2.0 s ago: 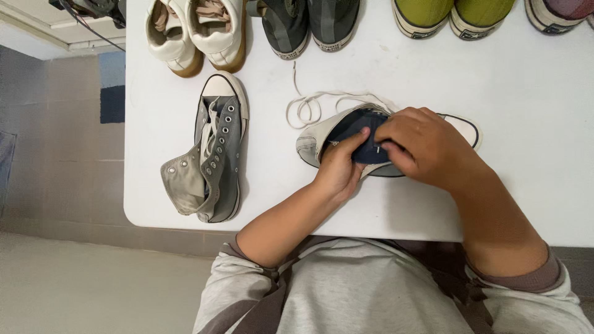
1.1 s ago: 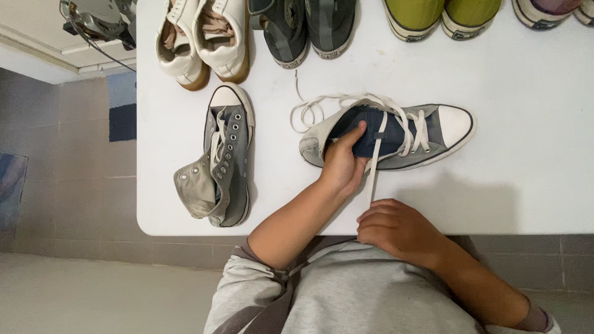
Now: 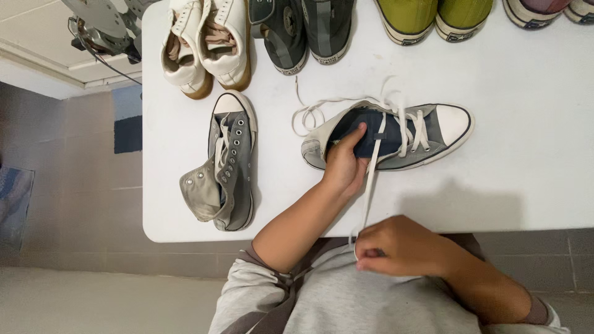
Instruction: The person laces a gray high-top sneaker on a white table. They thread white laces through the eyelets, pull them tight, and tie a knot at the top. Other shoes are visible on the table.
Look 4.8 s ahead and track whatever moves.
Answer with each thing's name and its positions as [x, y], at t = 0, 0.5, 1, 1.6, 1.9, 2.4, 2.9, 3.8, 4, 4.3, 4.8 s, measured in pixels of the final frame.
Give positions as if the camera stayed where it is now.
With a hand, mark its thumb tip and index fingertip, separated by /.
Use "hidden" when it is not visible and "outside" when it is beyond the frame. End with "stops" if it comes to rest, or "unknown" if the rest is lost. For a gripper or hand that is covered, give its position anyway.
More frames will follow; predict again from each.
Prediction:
right hand: [358, 262]/[365, 257] [372, 153]/[383, 155] [358, 227]/[367, 222] [404, 143]/[405, 139] [398, 118]/[401, 114] [403, 115]/[402, 112] [400, 115]/[398, 109] [391, 111]/[385, 114] [401, 111]/[390, 114] [392, 114]/[385, 112] [398, 129]/[394, 118]

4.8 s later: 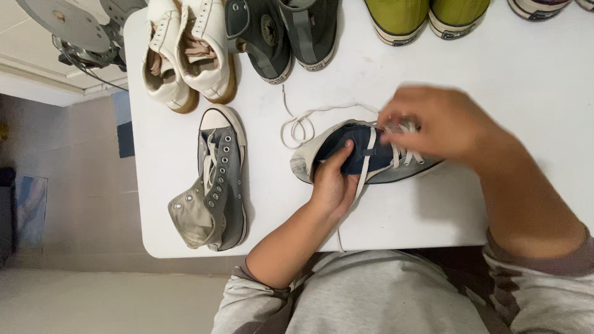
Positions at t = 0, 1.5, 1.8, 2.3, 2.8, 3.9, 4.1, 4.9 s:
gray high-top sneaker: [376, 152] [375, 152] [374, 153] [371, 154] [373, 152] [360, 157] stops
white shoelace: [372, 137] [372, 143] [368, 149] [363, 147] [365, 144] [359, 164] [349, 168] [350, 163]
left hand: [350, 143]/[357, 133] [352, 142]/[359, 133] [350, 142]/[359, 132] [350, 144]/[358, 132] [351, 141]/[359, 133] [380, 200]/[342, 162] [360, 175]/[335, 156] [346, 166]/[341, 169]
right hand: [387, 143]/[383, 130] [392, 136]/[381, 131] [385, 138]/[375, 135] [371, 134]/[362, 124] [376, 148]/[369, 135] [369, 151]/[357, 147] [366, 149]/[354, 149] [353, 147]/[356, 145]

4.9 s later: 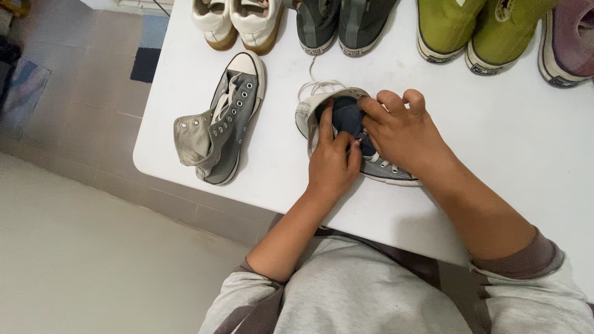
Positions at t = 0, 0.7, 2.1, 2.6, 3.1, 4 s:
gray high-top sneaker: [368, 137] [369, 139] [377, 133] stops
white shoelace: [360, 140] [377, 130] [389, 129] [396, 120] [359, 129] [349, 174]
left hand: [356, 142]/[350, 144] [351, 146]/[344, 146] [336, 131]/[337, 110] [347, 141]/[346, 121] [347, 113]/[377, 114] [179, 158]/[196, 156]
right hand: [369, 125]/[372, 123] [398, 117]/[393, 116] [392, 107]/[399, 87] [428, 70]/[436, 52] [370, 164]/[371, 153] [394, 189]/[394, 189]

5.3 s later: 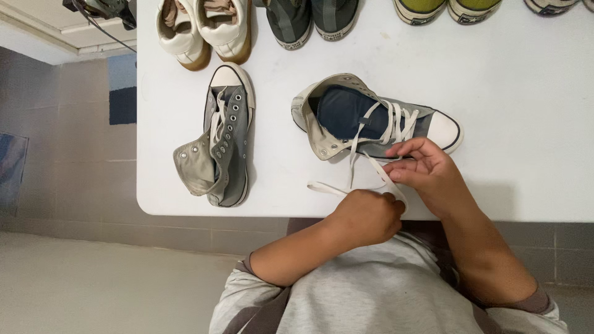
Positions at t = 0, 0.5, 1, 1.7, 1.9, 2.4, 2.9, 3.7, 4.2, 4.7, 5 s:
white shoelace: [369, 158] [389, 146] [385, 140] [386, 139] [385, 138] [376, 141] [374, 141] [383, 130] [386, 132] [383, 140] [381, 141]
left hand: [396, 220]/[390, 216] [365, 169]/[364, 146] [367, 143]/[365, 135] [368, 150]/[367, 134] [371, 157]/[366, 134] [370, 155]/[366, 136] [372, 150]/[368, 135] [367, 153]/[368, 133] [365, 142]/[365, 132] [361, 144]/[367, 135] [361, 146]/[364, 136]
right hand: [393, 172]/[400, 155] [399, 167]/[394, 162] [380, 163]/[388, 163] [380, 155]/[389, 161] [379, 152]/[388, 161] [386, 139]/[384, 132] [384, 138]/[385, 140] [381, 149]/[390, 144] [383, 156]/[387, 147] [384, 159]/[387, 155] [385, 156]/[392, 161]

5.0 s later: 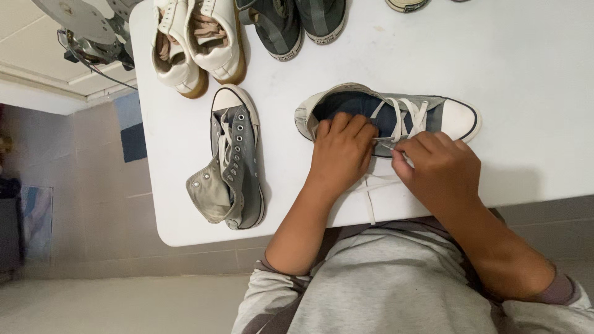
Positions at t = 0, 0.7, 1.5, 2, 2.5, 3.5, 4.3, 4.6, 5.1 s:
gray high-top sneaker: [385, 121] [385, 120] [384, 121] [387, 119] [387, 109] [400, 111] [402, 105] [402, 106] [403, 101]
white shoelace: [392, 136] [385, 137] [385, 147] [397, 125] [399, 117] [408, 125] [403, 127] [405, 127] [408, 124]
left hand: [372, 144]/[373, 134] [371, 145]/[373, 136] [380, 145]/[372, 138] [378, 135]/[369, 123] [344, 96]/[344, 79] [366, 111]/[364, 94] [381, 109]/[380, 85] [382, 111]/[386, 96] [385, 107]/[386, 94]
right hand: [398, 150]/[406, 154] [383, 145]/[397, 150] [384, 130]/[394, 142] [410, 102]/[405, 103] [423, 109]/[417, 112] [424, 98]/[423, 100] [409, 115]/[413, 94] [410, 118]/[412, 94] [412, 115]/[411, 90]

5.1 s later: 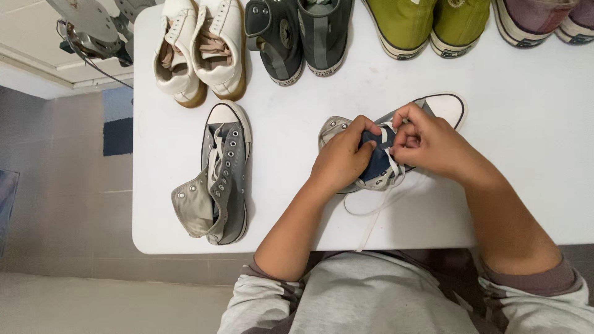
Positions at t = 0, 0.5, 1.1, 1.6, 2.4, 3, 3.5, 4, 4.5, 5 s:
left hand: [373, 144]/[375, 132] [388, 162]/[370, 137] [383, 159]/[368, 137] [384, 157]/[367, 140] [385, 154]/[369, 137] [386, 156]/[371, 141] [385, 155]/[376, 140] [386, 155]/[377, 141] [386, 153]/[378, 138] [381, 154]/[376, 146]
right hand: [396, 154]/[397, 131] [388, 155]/[401, 138] [392, 159]/[394, 148] [387, 153]/[388, 143] [391, 157]/[398, 148] [388, 153]/[388, 145] [393, 155]/[393, 147] stops

